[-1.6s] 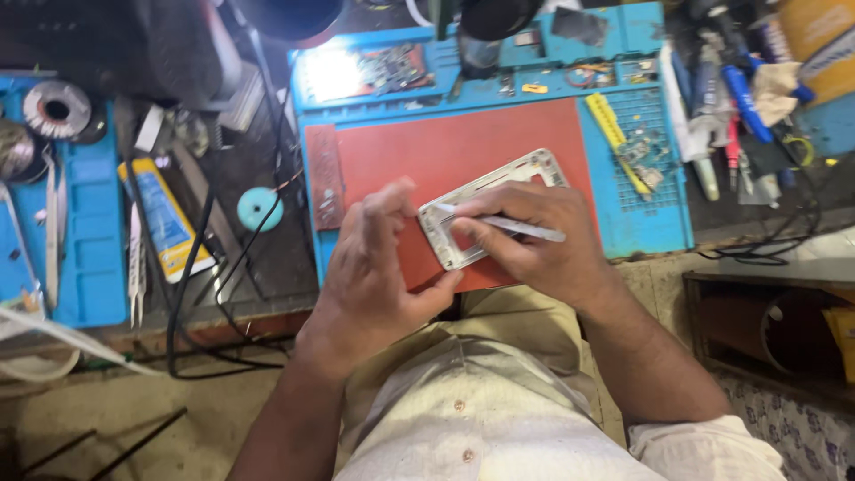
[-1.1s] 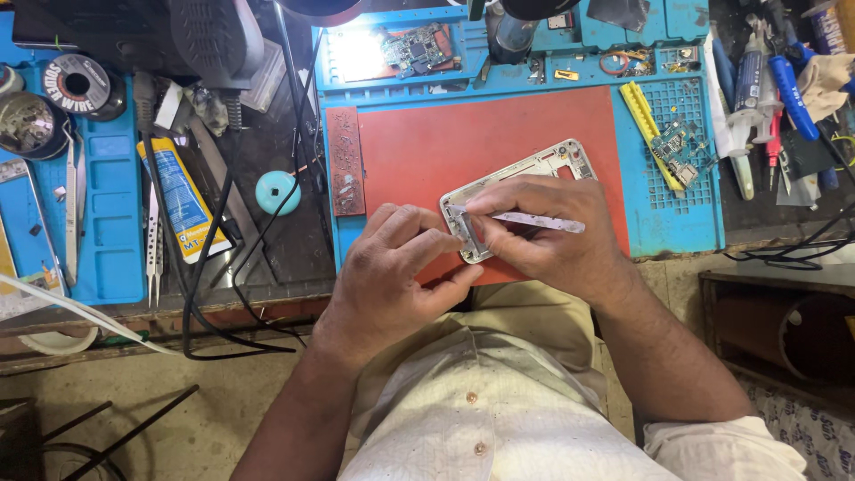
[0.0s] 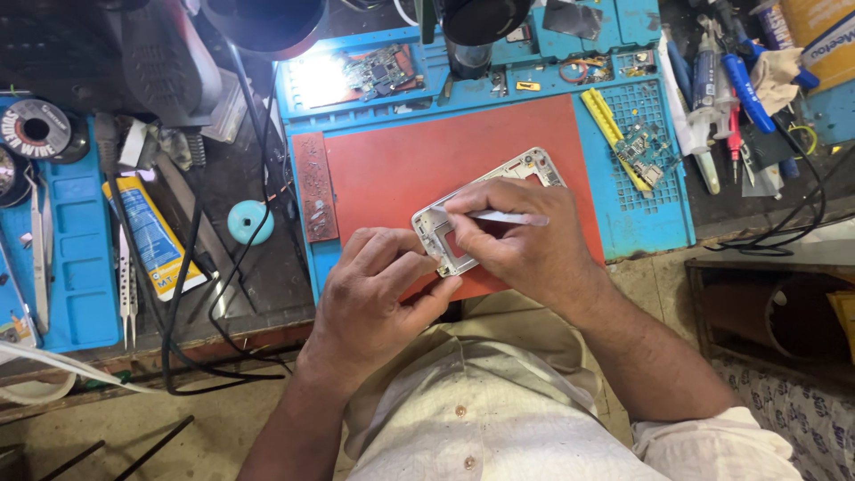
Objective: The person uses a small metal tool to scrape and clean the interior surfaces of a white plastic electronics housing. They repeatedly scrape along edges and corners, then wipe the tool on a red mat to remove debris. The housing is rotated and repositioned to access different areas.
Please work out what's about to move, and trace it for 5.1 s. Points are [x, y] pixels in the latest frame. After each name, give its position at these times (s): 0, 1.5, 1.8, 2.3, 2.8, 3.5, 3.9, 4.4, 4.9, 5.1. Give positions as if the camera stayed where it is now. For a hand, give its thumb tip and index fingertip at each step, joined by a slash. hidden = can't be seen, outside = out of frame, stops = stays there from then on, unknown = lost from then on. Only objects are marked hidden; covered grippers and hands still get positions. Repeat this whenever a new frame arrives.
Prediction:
thin metal scraping tool: [497, 216] [523, 216] [477, 244] [488, 236] [496, 244] [480, 229] [481, 217] [557, 182] [597, 161] [570, 171]
left hand: [454, 285]/[430, 275] [457, 273]/[394, 184] [453, 278]/[393, 179] [459, 273]/[390, 176] [458, 274]/[391, 178] [454, 274]/[391, 180] [449, 277]/[391, 184] [448, 278]/[400, 190] [449, 277]/[400, 188] [450, 273]/[417, 190]
right hand: [457, 220]/[454, 207] [494, 196]/[506, 182] [450, 228]/[455, 208] [449, 241]/[447, 223] [457, 252]/[449, 233] [442, 240]/[438, 217] [439, 221]/[440, 207] [513, 178]/[515, 169] [551, 154]/[558, 144] [542, 161]/[550, 147]

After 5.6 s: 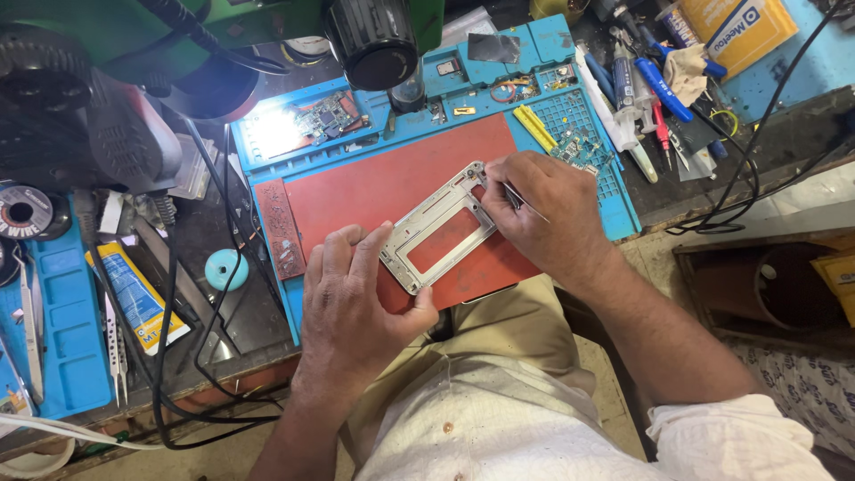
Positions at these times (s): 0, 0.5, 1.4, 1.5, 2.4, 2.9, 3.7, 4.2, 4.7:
white plastic phone housing frame: [444, 227] [445, 227] [435, 222] [426, 230] [456, 246] stops
thin metal scraping tool: [518, 198] [544, 224] [529, 194] [509, 174] [476, 204] [466, 203] [467, 245] [467, 219] [455, 203]
left hand: [422, 291]/[381, 226] [423, 289]/[383, 224] [449, 323]/[394, 266] [460, 350]/[417, 302] [422, 289]/[356, 210] [428, 289]/[333, 174] [418, 288]/[343, 178] [424, 291]/[335, 180] [418, 288]/[365, 205]
right hand: [489, 180]/[498, 173] [510, 206]/[519, 196] [483, 189]/[482, 179] [465, 184]/[464, 174] [441, 216]/[434, 207] [436, 224]/[425, 210] [437, 280]/[424, 264] [438, 242]/[420, 231] [424, 224]/[417, 212]

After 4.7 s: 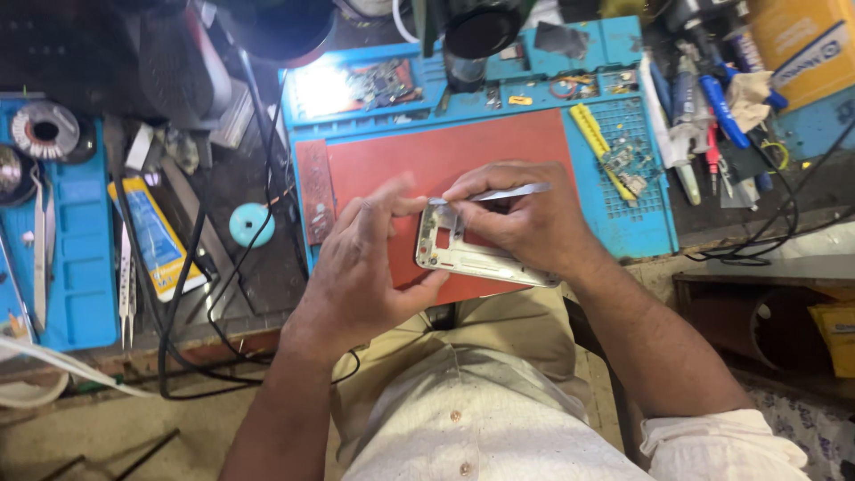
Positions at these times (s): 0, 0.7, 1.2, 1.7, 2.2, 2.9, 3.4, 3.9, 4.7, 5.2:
white plastic phone housing frame: [492, 243] [481, 233] [482, 230] [482, 228] [480, 229] [484, 229] [486, 228] [486, 227] [484, 221] [477, 216]
thin metal scraping tool: [494, 194] [480, 206] [484, 209] [467, 217] [536, 208] [609, 202] [607, 201] [541, 227] [463, 228] [457, 225]
left hand: [444, 274]/[407, 181] [445, 278]/[423, 259] [443, 282]/[429, 269] [440, 279]/[425, 271] [437, 279]/[425, 271] [444, 281]/[429, 272] [444, 284]/[433, 269] [443, 283]/[433, 266] [436, 280]/[429, 266] [433, 278]/[426, 262]
right hand: [459, 210]/[453, 197] [444, 218]/[439, 203] [443, 218]/[438, 206] [435, 220]/[434, 208] [501, 205]/[500, 194] [564, 192]/[566, 182] [564, 190]/[563, 180] [511, 209]/[517, 199] [427, 221]/[429, 210] [423, 225]/[420, 213]

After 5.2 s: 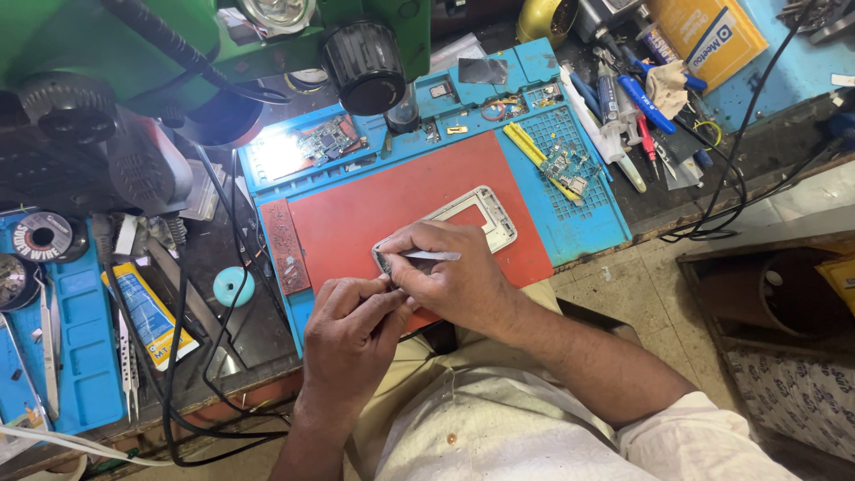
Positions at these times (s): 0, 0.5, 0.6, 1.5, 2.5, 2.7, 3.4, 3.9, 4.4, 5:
thin metal scraping tool: [422, 254] [417, 248] [414, 247] [530, 187] [445, 238] [446, 245] [448, 267] [469, 291] [487, 296] [452, 249]
left hand: [411, 307]/[402, 293] [412, 304]/[403, 292] [412, 304]/[401, 294] [420, 307]/[405, 299] [429, 301]/[410, 293] [434, 302]/[396, 279] [421, 299]/[326, 216] [422, 298]/[331, 217] [419, 300]/[329, 216] [414, 306]/[334, 220]
right hand: [391, 259]/[387, 249] [386, 258]/[385, 251] [385, 258]/[384, 251] [490, 189]/[488, 181] [406, 246]/[403, 237] [405, 250]/[404, 239] [403, 264]/[400, 249] [428, 292]/[419, 279] [446, 306]/[437, 295] [416, 274]/[414, 266]

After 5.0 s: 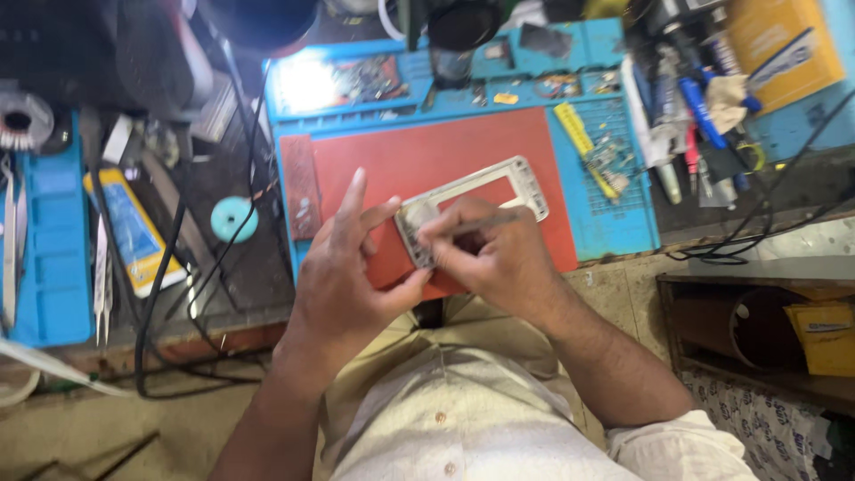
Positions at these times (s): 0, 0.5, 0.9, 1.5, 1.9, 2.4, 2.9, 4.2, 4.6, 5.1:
thin metal scraping tool: [474, 224] [472, 204] [489, 244] [504, 272] [508, 282] [497, 264] [546, 249] [617, 214] [592, 214] [512, 242]
left hand: [423, 276]/[359, 169] [425, 282]/[360, 167] [424, 275]/[408, 206] [420, 259]/[413, 227] [419, 262]/[413, 229] [411, 262]/[409, 227] [410, 266]/[409, 231] [411, 271]/[404, 223] [417, 281]/[388, 191] [419, 282]/[393, 197]
right hand: [431, 243]/[430, 235] [420, 210]/[426, 208] [436, 238]/[440, 236] [447, 272]/[447, 267] [456, 282]/[449, 274] [456, 286]/[452, 276] [503, 276]/[490, 262] [575, 237]/[564, 224] [545, 243]/[537, 232] [468, 268]/[469, 261]

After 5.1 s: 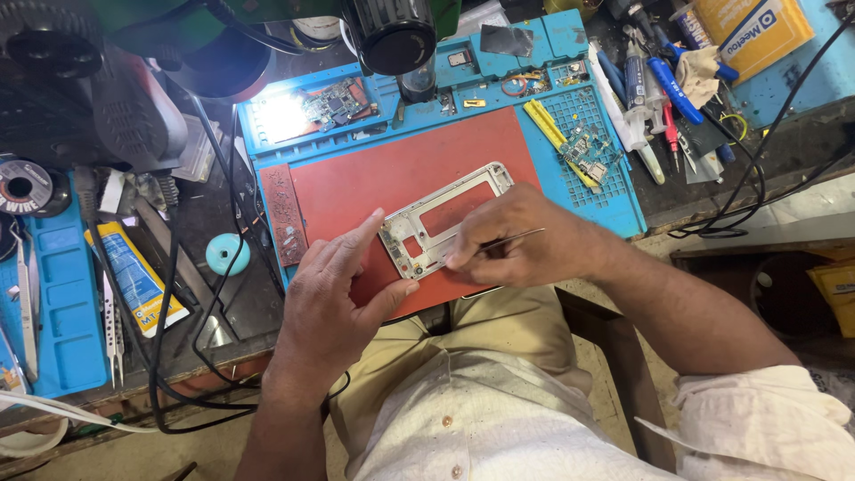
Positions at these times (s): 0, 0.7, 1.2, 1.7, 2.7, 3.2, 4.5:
thin metal scraping tool: [500, 242] [486, 246] [571, 210] [599, 193] [470, 253] [459, 256] [594, 191]
left hand: [413, 292]/[378, 212] [411, 290]/[387, 227] [409, 295]/[383, 231] [395, 293]/[383, 228] [395, 286]/[377, 204] [398, 269]/[389, 225] [397, 279]/[387, 230]
right hand: [459, 272]/[460, 266] [457, 281]/[445, 270] [532, 246]/[520, 234] [562, 226]/[554, 213] [437, 288]/[430, 281] [424, 288]/[422, 279] [553, 229]/[544, 219]

